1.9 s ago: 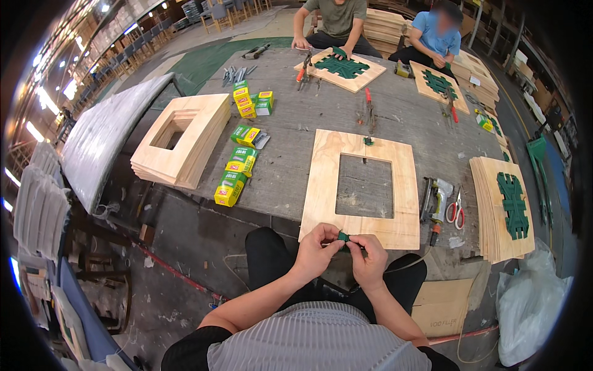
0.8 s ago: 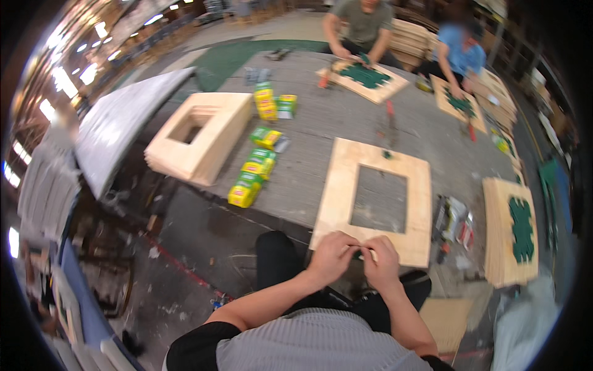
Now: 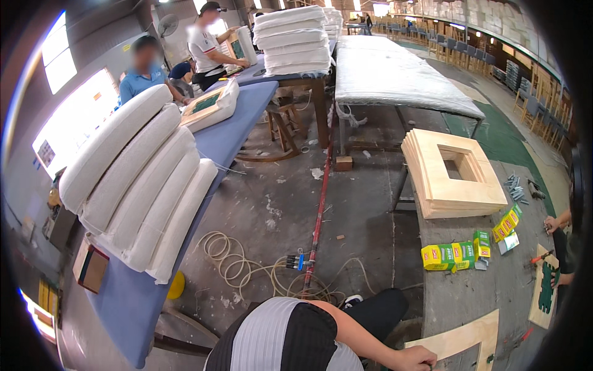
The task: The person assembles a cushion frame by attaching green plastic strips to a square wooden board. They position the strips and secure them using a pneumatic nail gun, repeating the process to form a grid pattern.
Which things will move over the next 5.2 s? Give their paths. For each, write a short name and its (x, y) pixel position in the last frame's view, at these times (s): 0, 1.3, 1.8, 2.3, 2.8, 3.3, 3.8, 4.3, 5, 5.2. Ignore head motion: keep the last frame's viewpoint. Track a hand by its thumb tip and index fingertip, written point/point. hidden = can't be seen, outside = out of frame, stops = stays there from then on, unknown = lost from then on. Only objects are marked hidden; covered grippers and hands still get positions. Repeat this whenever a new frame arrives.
green webbing strip: hidden hidden hidden outside (433, 365) (433, 365) (432, 364) (435, 365) (439, 361) (438, 367)
left hand: outside/(429, 370) (456, 358)/(455, 354) (451, 361)/(454, 353) (443, 356)/(452, 349) (445, 355)/(454, 350) (445, 356)/(455, 350) (461, 348)/(469, 343) (467, 352)/(478, 346) stops
right hand: outside/(434, 370) (476, 357)/(475, 360) (482, 357)/(482, 359) (473, 361)/(475, 360) (478, 346)/(478, 347) (481, 344)/(480, 347) (479, 343)/(480, 347) (480, 344)/(480, 347) outside outside

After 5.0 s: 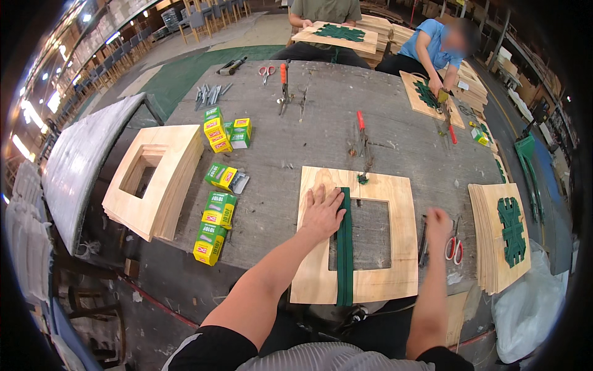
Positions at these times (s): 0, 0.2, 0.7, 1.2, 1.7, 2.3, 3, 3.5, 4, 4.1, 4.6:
pneumatic nail gun: (425, 243) (425, 243) (442, 240) (390, 222) (356, 207) (357, 207) (353, 205) (350, 207) stops
left hand: (347, 210)/(345, 193) (350, 210)/(348, 192) (346, 212)/(345, 193) (346, 212)/(346, 192) (346, 212)/(345, 192) (346, 212)/(347, 192) (345, 213)/(346, 193) (345, 211)/(346, 195) (343, 214)/(343, 206) stops
right hand: (429, 210)/(430, 212) (448, 244)/(453, 247) (443, 242)/(448, 237) (395, 211)/(398, 209) (357, 201)/(363, 194) (356, 198)/(360, 195) (353, 202)/(357, 196) (353, 199)/(357, 193) (348, 200)/(352, 193) stops

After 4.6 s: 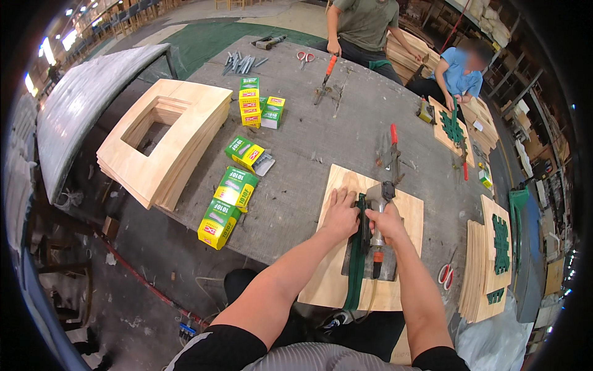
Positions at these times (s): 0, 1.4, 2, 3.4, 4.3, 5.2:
green webbing strip: (357, 255) (365, 211) (363, 227) (354, 249) (354, 264) (353, 267)
pneumatic nail gun: (375, 217) hidden hidden (420, 244) stops
left hand: (357, 221)/(357, 213) (364, 218)/(364, 208) (367, 244)/(367, 240) (341, 305)/(341, 297) (331, 305)/(355, 288) (328, 302)/(352, 294)
right hand: (367, 213)/(371, 206) (373, 182)/(376, 177) (384, 197)/(389, 187) (368, 268)/(364, 273) (339, 301)/(330, 308) (337, 311)/(329, 319)

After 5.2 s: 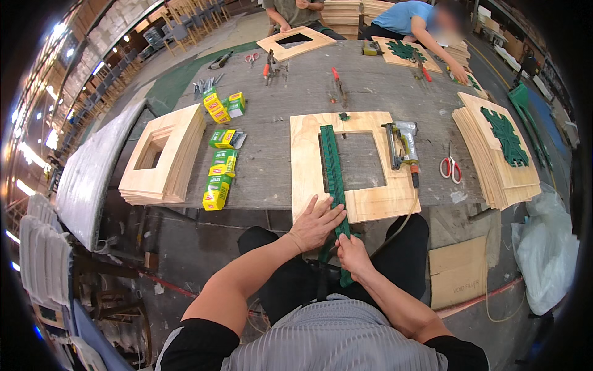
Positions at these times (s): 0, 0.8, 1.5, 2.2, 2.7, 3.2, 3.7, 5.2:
green webbing strip: (335, 185) (332, 184) (330, 183) (325, 181) stops
left hand: (330, 230)/(347, 211) (330, 259)/(340, 246) (340, 235)/(338, 230) (335, 228)/(333, 216) (331, 231)/(332, 217) (333, 229)/(331, 217) (335, 231)/(335, 215) (332, 227)/(333, 219)
right hand: (341, 235)/(337, 246) (336, 238)/(336, 250) (332, 239)/(336, 233) (492, 165)/(510, 153) (506, 158)/(513, 158) (482, 148)/(500, 148) (490, 165)/(507, 160) (397, 160)/(407, 166)

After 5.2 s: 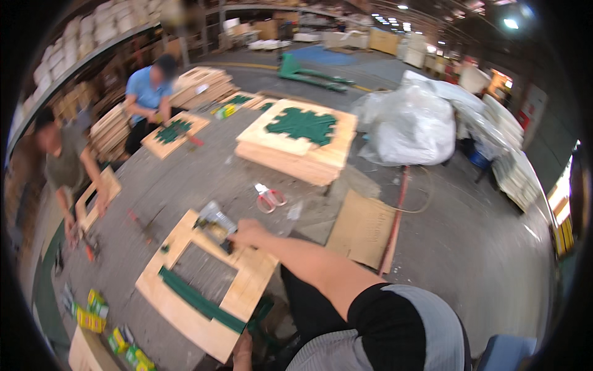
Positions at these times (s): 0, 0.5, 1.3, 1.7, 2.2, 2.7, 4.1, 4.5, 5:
green webbing strip: (200, 302) (211, 293) (216, 291) (215, 289) (215, 290) (214, 289) (201, 299) stops
pneumatic nail gun: (218, 227) (229, 223) (242, 314) (238, 320) (239, 322) (239, 324) (243, 318) (245, 320) (238, 324)
left hand: (246, 325)/(240, 318) (251, 318)/(243, 311) (255, 320)/(246, 311) (255, 318)/(246, 309) (249, 319)/(244, 308) (253, 317)/(245, 309) (197, 294)/(209, 295) stops
right hand: (229, 239)/(242, 233) (228, 218)/(233, 212) (239, 303)/(242, 299) (238, 316)/(239, 312) (238, 318)/(241, 316) (240, 321)/(242, 318) (234, 316)/(239, 312) (237, 318)/(241, 313) (234, 324)/(235, 316)

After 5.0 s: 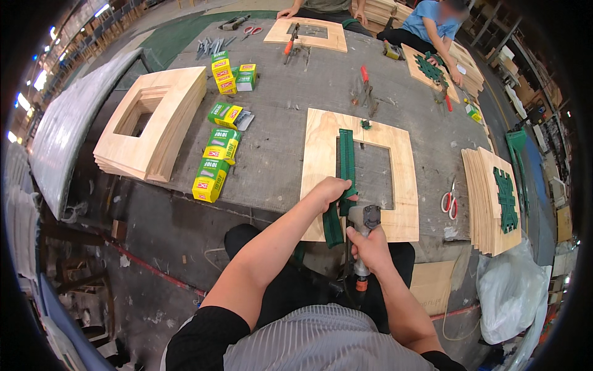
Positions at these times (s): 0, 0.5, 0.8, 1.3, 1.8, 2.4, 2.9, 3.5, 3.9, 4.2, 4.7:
green webbing strip: (347, 185) (349, 183) (350, 188) (339, 186) (355, 181) (345, 177) (343, 184) (344, 194) (345, 191) (351, 191) (332, 234)
pneumatic nail gun: (361, 239) (403, 238) (451, 214) (429, 197) stops
red-handled scissors: (449, 201) (449, 201) (449, 201) (449, 201) (450, 205) (431, 251) (394, 233) (365, 221) (364, 221) (368, 218) (451, 211)
left hand: (352, 181)/(355, 191) (350, 207)/(341, 208) (341, 248)/(342, 228) (327, 245)/(329, 225) (334, 206)/(341, 207) (329, 195)/(335, 199) (326, 186)/(336, 192) (338, 186)/(344, 195) (335, 188)/(343, 197) (334, 205)/(340, 207) (331, 241)/(337, 229)
right hand: (348, 231)/(352, 228) (397, 220)/(395, 220) (448, 194)/(445, 197) (423, 184)/(426, 193) (447, 207)/(454, 200) (416, 244)/(426, 230) (382, 248)/(388, 224) (363, 229)/(367, 212) (359, 229)/(362, 213) (363, 221)/(366, 209) (450, 210)/(456, 206)

